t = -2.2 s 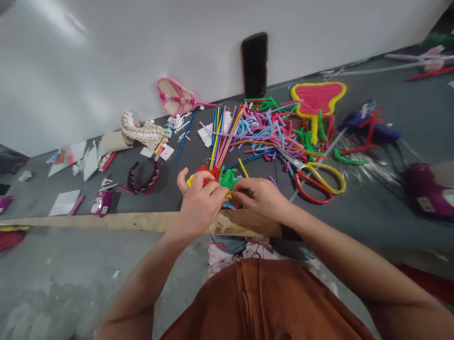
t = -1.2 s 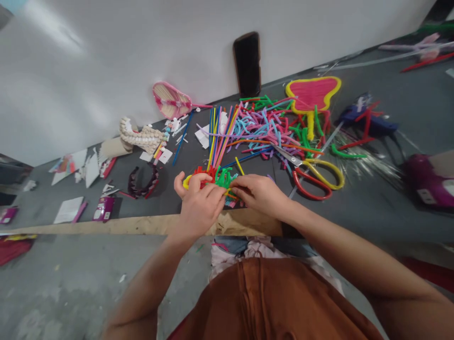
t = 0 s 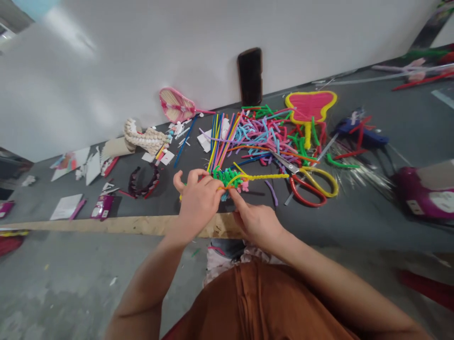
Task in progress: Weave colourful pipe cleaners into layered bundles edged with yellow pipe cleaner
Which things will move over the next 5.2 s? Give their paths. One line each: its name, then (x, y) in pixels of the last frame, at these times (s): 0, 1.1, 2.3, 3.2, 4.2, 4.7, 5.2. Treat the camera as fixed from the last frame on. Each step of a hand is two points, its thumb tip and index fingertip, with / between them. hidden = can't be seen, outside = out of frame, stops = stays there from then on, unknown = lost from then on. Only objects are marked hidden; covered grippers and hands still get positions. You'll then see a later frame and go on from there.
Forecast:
woven multicolour pipe cleaner bundle: (221, 182) (225, 202) (228, 218) (226, 232) (225, 237) (225, 238) (224, 243)
yellow edging pipe cleaner: (234, 180) (237, 173) (229, 175) (226, 196) (223, 205) (225, 201) (223, 205)
left hand: (222, 188)/(223, 192) (231, 197)/(234, 202) (223, 186)/(233, 177) (226, 203)/(234, 197) (219, 213)/(224, 205) (225, 216)/(229, 195) (228, 216)/(231, 201)
right hand: (237, 213)/(228, 189) (244, 198)/(240, 196) (243, 195)/(249, 198) (234, 214)/(242, 222) (239, 224)/(246, 220) (240, 213)/(248, 219) (239, 219)/(243, 218)

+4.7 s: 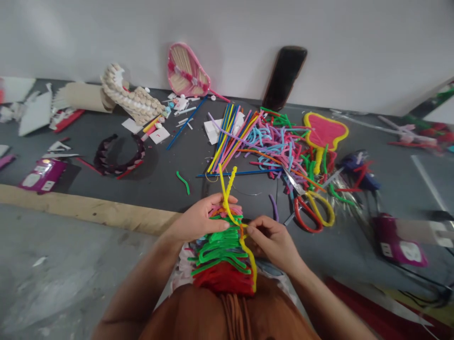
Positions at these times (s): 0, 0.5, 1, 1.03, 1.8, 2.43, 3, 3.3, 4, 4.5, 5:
woven multicolour pipe cleaner bundle: (224, 253) (223, 259) (221, 260) (222, 260) (220, 263) (216, 264) stops
yellow edging pipe cleaner: (228, 208) (225, 212) (209, 213) (205, 223) (206, 226) (235, 235) (261, 235) (268, 235) (239, 244) (225, 255) (254, 252)
left hand: (231, 229)/(237, 203) (233, 228)/(235, 210) (232, 231)/(232, 215) (232, 231)/(233, 215) (232, 233)/(231, 217) (225, 234)/(225, 218) (218, 234)/(219, 216) (216, 233)/(216, 217) (215, 238)/(219, 216) (216, 241)/(221, 219) (219, 233)/(220, 220)
right hand: (245, 227)/(249, 233) (244, 233)/(244, 231) (250, 231)/(246, 230) (249, 232)/(244, 227) (246, 234)/(237, 221) (255, 243)/(249, 232) (263, 227)/(260, 216) (269, 227)/(267, 220) (255, 252)/(253, 258) (244, 255)/(239, 258) (264, 258)/(264, 271)

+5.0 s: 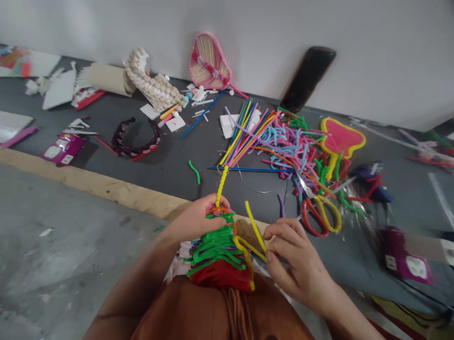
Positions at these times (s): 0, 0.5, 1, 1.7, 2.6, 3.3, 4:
yellow edging pipe cleaner: (261, 244) (244, 246) (235, 250) (255, 244) (267, 240) (243, 230) (243, 242)
right hand: (271, 251)/(269, 262) (260, 259)/(267, 276) (243, 262)/(252, 279) (237, 212)/(239, 224) (269, 234)/(279, 212) (246, 249)/(238, 245) (234, 238)/(221, 221)

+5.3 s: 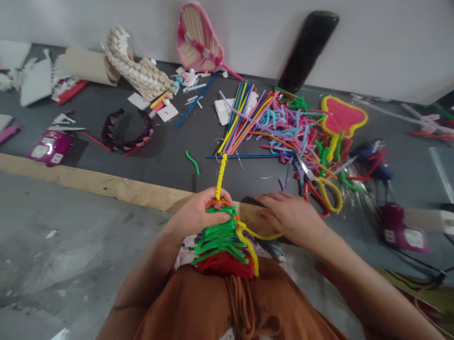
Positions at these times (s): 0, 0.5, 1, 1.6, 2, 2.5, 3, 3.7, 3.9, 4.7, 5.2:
woven multicolour pipe cleaner bundle: (223, 241) (223, 242) (224, 242) (222, 241) (222, 241) (224, 237) (233, 225) stops
yellow edging pipe cleaner: (264, 237) (263, 214) (242, 233) (269, 248) (277, 246) (276, 249) (262, 250) (263, 251) (269, 254) (271, 256) (278, 258)
left hand: (232, 218)/(230, 205) (233, 217)/(231, 204) (233, 219)/(230, 205) (231, 218)/(230, 205) (230, 217)/(227, 204) (232, 210)/(229, 191) (246, 228)/(245, 230) (247, 231)/(243, 233) (247, 229)/(244, 233) (244, 226)/(245, 223) (244, 225)/(243, 226)
right hand: (264, 209)/(257, 201) (249, 234)/(238, 233) (244, 234)/(244, 237) (239, 232)/(247, 233) (245, 233)/(250, 233) (244, 225)/(242, 229) (249, 213)/(249, 222) (255, 219)/(251, 226) (255, 221)/(252, 228) (260, 222)/(250, 225) (264, 221)/(254, 221)

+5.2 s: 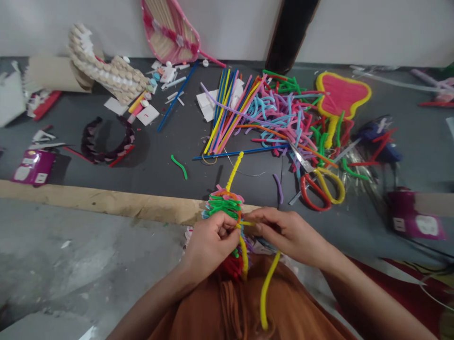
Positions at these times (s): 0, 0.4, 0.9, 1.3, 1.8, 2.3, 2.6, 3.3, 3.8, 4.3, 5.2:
woven multicolour pipe cleaner bundle: (227, 230) (223, 232) (226, 233) (226, 238) (228, 251) (228, 238) (229, 236) (228, 238) (228, 238) (228, 239) (227, 234)
yellow edging pipe cleaner: (273, 264) (268, 262) (257, 249) (236, 220) (210, 194) (209, 201) (210, 200) (208, 202) (209, 200) (209, 199) (215, 203)
left hand: (237, 230)/(236, 230) (238, 230)/(237, 224) (237, 232)/(236, 231) (242, 236)/(240, 237) (240, 238)/(231, 241) (241, 225)/(233, 238) (239, 224)/(233, 239) (240, 228)/(232, 245) (239, 226)/(235, 244) (240, 224)/(233, 245) (248, 237)/(243, 225)
right hand: (257, 225)/(247, 225) (264, 241)/(249, 244) (268, 244)/(258, 243) (236, 254)/(235, 259) (204, 215)/(210, 221) (249, 208)/(241, 204) (249, 230)/(238, 224) (246, 240)/(231, 222) (251, 233)/(240, 227) (250, 224)/(233, 223) (247, 217)/(240, 217)

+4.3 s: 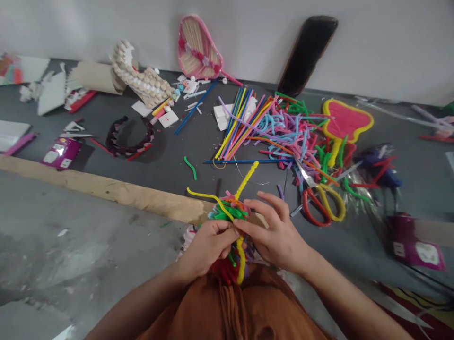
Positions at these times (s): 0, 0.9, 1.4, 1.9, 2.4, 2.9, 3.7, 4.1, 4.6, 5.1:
woven multicolour pipe cleaner bundle: (230, 239) (230, 235) (233, 234) (232, 236) (231, 236) (232, 235) (233, 234) (234, 236) (235, 231) (226, 233)
yellow edging pipe cleaner: (216, 199) (222, 203) (223, 209) (218, 210) (220, 211) (224, 212) (260, 238) (259, 247) stops
left hand: (243, 226)/(234, 246) (250, 239)/(245, 228) (246, 235)/(246, 232) (243, 230)/(245, 228) (241, 232)/(239, 236) (248, 236)/(242, 236) (248, 236)/(242, 236) (249, 235)/(244, 237) (248, 237)/(254, 229) (225, 197)/(228, 199)
right hand: (252, 228)/(237, 224) (251, 221)/(244, 219) (248, 233)/(243, 230) (251, 233)/(246, 238) (249, 239)/(246, 240) (251, 238)/(247, 240) (266, 244)/(270, 251) (291, 218)/(283, 212) (252, 209)/(256, 222) (252, 208)/(246, 208)

